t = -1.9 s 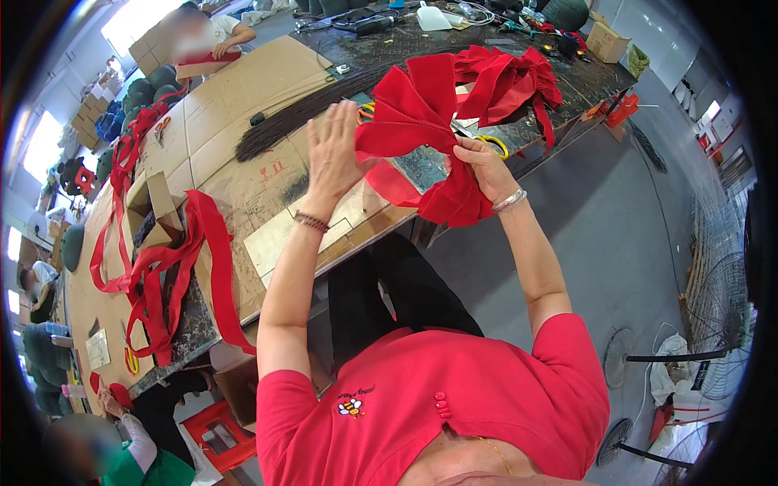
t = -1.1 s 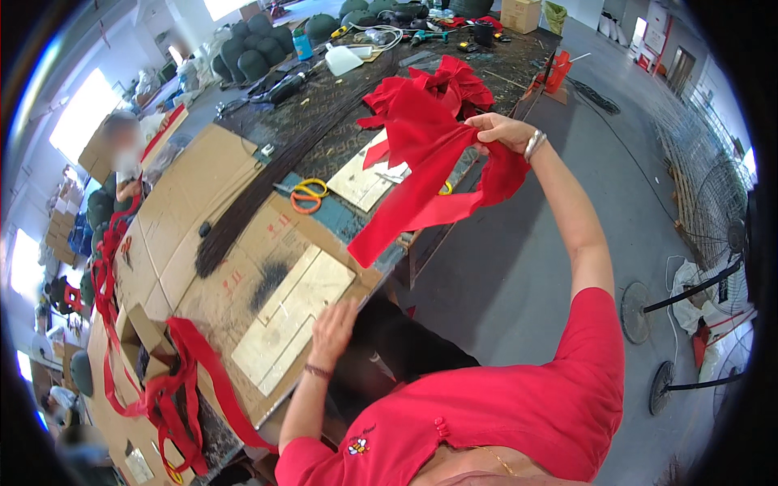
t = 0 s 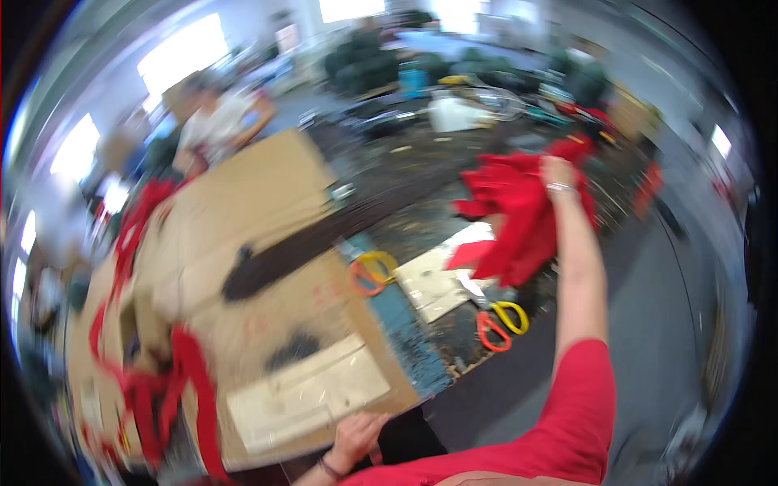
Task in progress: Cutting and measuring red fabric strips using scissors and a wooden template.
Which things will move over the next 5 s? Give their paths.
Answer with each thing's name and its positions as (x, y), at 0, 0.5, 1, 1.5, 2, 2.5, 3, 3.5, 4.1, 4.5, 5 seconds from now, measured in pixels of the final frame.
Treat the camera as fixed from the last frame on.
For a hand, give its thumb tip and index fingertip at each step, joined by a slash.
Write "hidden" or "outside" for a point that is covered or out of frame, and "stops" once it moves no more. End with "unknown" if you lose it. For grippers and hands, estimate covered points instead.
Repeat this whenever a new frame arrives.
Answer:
red fabric bow: (525, 200) (521, 231) stops
long red fabric strip: (192, 358) (192, 358) (211, 386) (208, 372) (89, 339) (105, 286) (235, 193) (222, 238) (278, 250) (273, 208) (297, 305)
left hand: (378, 426)/(387, 417) (353, 430)/(356, 421) (215, 411)/(205, 407) (211, 398)/(207, 398) (48, 328)/(55, 325) (133, 402)/(111, 377) (144, 405)/(142, 410) (235, 384)/(247, 340) (294, 482)/(309, 455) (248, 462)/(247, 452) (241, 405)/(232, 394)
right hand: (545, 162)/(548, 166) (528, 121)/(528, 117) (358, 347)/(359, 335) (336, 392)/(333, 366) (336, 392)/(332, 365) (142, 318)/(143, 327) (321, 148)/(299, 155) (128, 106)/(125, 129) (342, 238)/(313, 234) (336, 172)/(323, 177) (353, 330)/(365, 319)

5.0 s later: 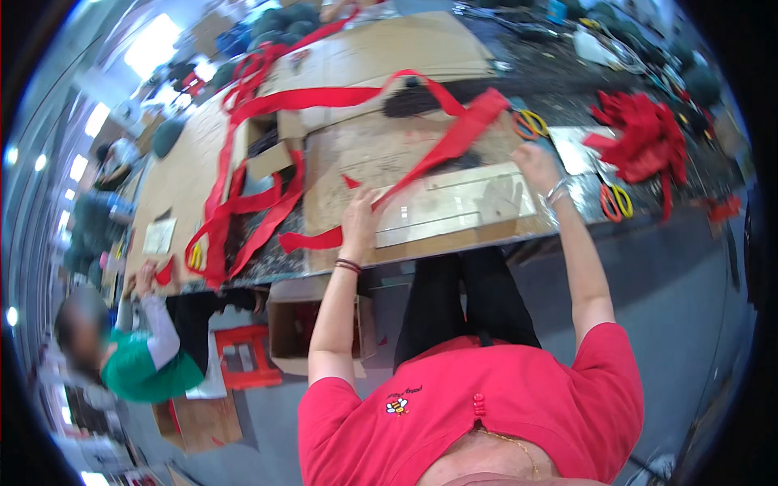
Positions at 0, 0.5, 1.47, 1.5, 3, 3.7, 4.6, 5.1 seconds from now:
long red fabric strip: (468, 125) (452, 127) (362, 174) (361, 173) (534, 264) (446, 229) (499, 265) (497, 279)
slotted wooden template board: (452, 202) (457, 221) (483, 207) (487, 208) (493, 216) (489, 219) stops
left hand: (383, 202)/(376, 190) (420, 242)/(421, 243) (369, 216)/(383, 213) (396, 222)/(405, 224) (469, 275)/(494, 237) (294, 369)/(289, 356) (492, 277)/(499, 277) (483, 296)/(488, 299)
right hand: (512, 158)/(520, 156) (512, 193)/(517, 175) (487, 283)/(486, 272) (485, 285)/(484, 273) (626, 289)/(619, 274) (529, 170)/(530, 163) (567, 169)/(572, 171) (517, 251)/(513, 256)

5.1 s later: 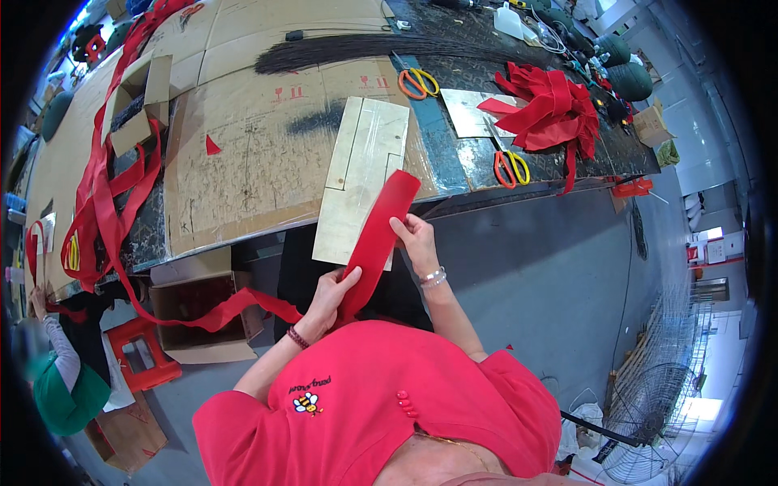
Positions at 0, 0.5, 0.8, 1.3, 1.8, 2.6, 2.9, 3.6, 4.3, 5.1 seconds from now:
long red fabric strip: (372, 249) (336, 234) (347, 250) (360, 250) (362, 249) (365, 257) (367, 254) (369, 253) (382, 229) (381, 228)
slotted wooden template board: (362, 182) (364, 196) (365, 196) (365, 200) (365, 200) (369, 188) (364, 190) (365, 190) (377, 172) (383, 175)
left hand: (358, 268)/(364, 270) (306, 249)/(312, 260) (320, 260)/(321, 273) (330, 269)/(321, 290) (328, 269)/(328, 286) (376, 213)/(370, 207) (394, 190)/(388, 186) (398, 187)/(392, 184) (342, 265)/(329, 261) (338, 268)/(341, 272)
right hand: (395, 217)/(390, 223) (394, 211)/(392, 222) (395, 204)/(395, 213) (400, 194)/(412, 209) (408, 194)/(403, 205) (403, 198)/(401, 199) (402, 199)/(399, 199) (403, 197)/(400, 198) (434, 164)/(428, 162) (423, 169)/(422, 165)

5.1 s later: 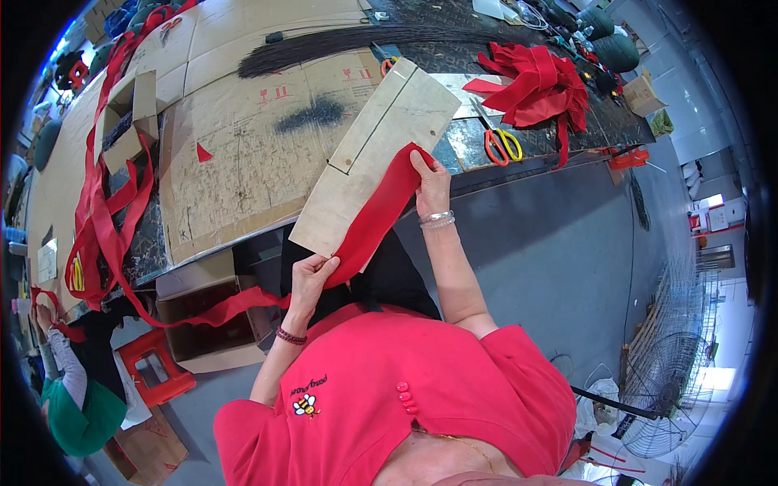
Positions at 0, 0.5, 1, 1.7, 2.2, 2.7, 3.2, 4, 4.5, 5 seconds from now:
long red fabric strip: (377, 216) (376, 222) (375, 223) (372, 220) (375, 221) (378, 221) (413, 246) (421, 219) (323, 145) (295, 130)
slotted wooden template board: (374, 164) (368, 174) (375, 174) (369, 172) (370, 173) (372, 174) (389, 154) (472, 165) (411, 220) (395, 223)
left hand: (338, 259)/(341, 264) (356, 279)/(357, 274) (355, 267)/(356, 264) (344, 267)/(346, 264) (348, 268)/(350, 263) (355, 271)/(357, 266) (350, 282)/(348, 274) (325, 192)/(333, 183) (261, 112)/(258, 107) (245, 98)/(243, 93)
right hand: (413, 154)/(412, 150) (405, 154)/(405, 151) (416, 155)/(415, 154) (417, 150)/(414, 149) (414, 148)/(413, 148) (413, 147)/(410, 149) (418, 119)/(404, 120) (484, 161)/(466, 141) (453, 230)/(424, 166) (422, 225)/(408, 203)

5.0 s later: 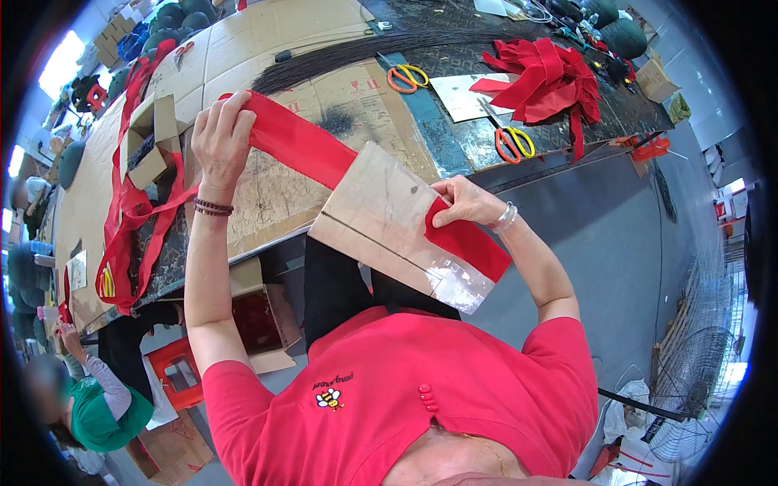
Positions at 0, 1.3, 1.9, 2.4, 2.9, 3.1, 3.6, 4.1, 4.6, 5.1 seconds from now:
long red fabric strip: (301, 143) (290, 148) (286, 144) (375, 111) (353, 38) (290, 109) (154, 1) (533, 115) (573, 189) (572, 184)
slotted wooden template board: (406, 226) (401, 216) (404, 221) (480, 96) (609, 96) (613, 116) (572, 100) (623, 127) (633, 164) (630, 154)
left hand: (253, 118)/(249, 114) (230, 131)/(227, 131) (227, 130)/(226, 130) (387, 182)/(399, 164) (226, 127)/(222, 117) (135, 198)/(140, 193) (85, 263)/(76, 254) (489, 81)/(503, 61) (469, 240)/(496, 226) (509, 169)/(502, 145)
right hand: (431, 227)/(418, 205) (420, 216)/(424, 213) (416, 211)/(424, 212) (488, 81)/(514, 101) (621, 94)/(627, 112) (643, 109)/(638, 129) (604, 93)/(594, 109) (638, 140)/(633, 167) (661, 182)/(648, 189) (652, 174)/(641, 183)

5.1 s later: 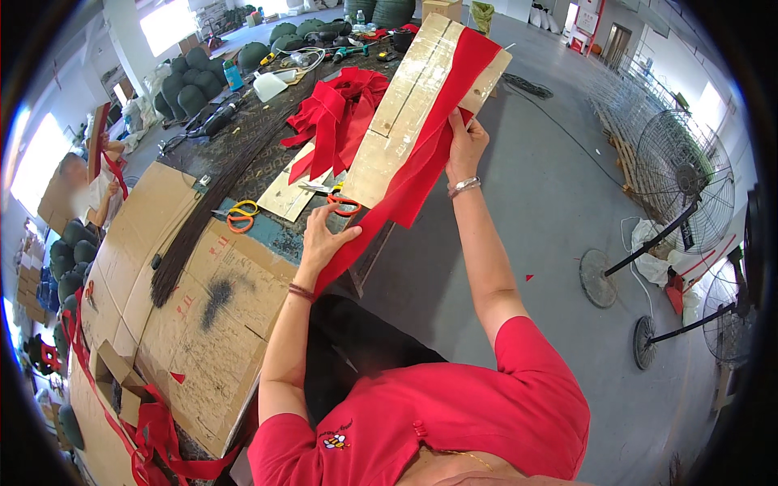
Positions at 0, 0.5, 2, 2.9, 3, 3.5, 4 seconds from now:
long red fabric strip: (401, 188) (404, 202) (398, 230) (351, 289) stops
slotted wooden template board: (423, 115) (425, 139) (393, 213) (337, 280) stops
left hand: (350, 225)/(332, 211) (359, 313)/(358, 309) (379, 304)/(380, 299) (349, 361)/(349, 366) (350, 361)/(350, 368) (357, 366)/(355, 369) (362, 369)/(362, 372)
right hand: (455, 108)/(453, 125) (462, 125)/(457, 127) (417, 198)/(414, 202) (360, 262)/(356, 269) (362, 261)/(357, 267) (359, 261)/(355, 263) (351, 257)/(350, 263)

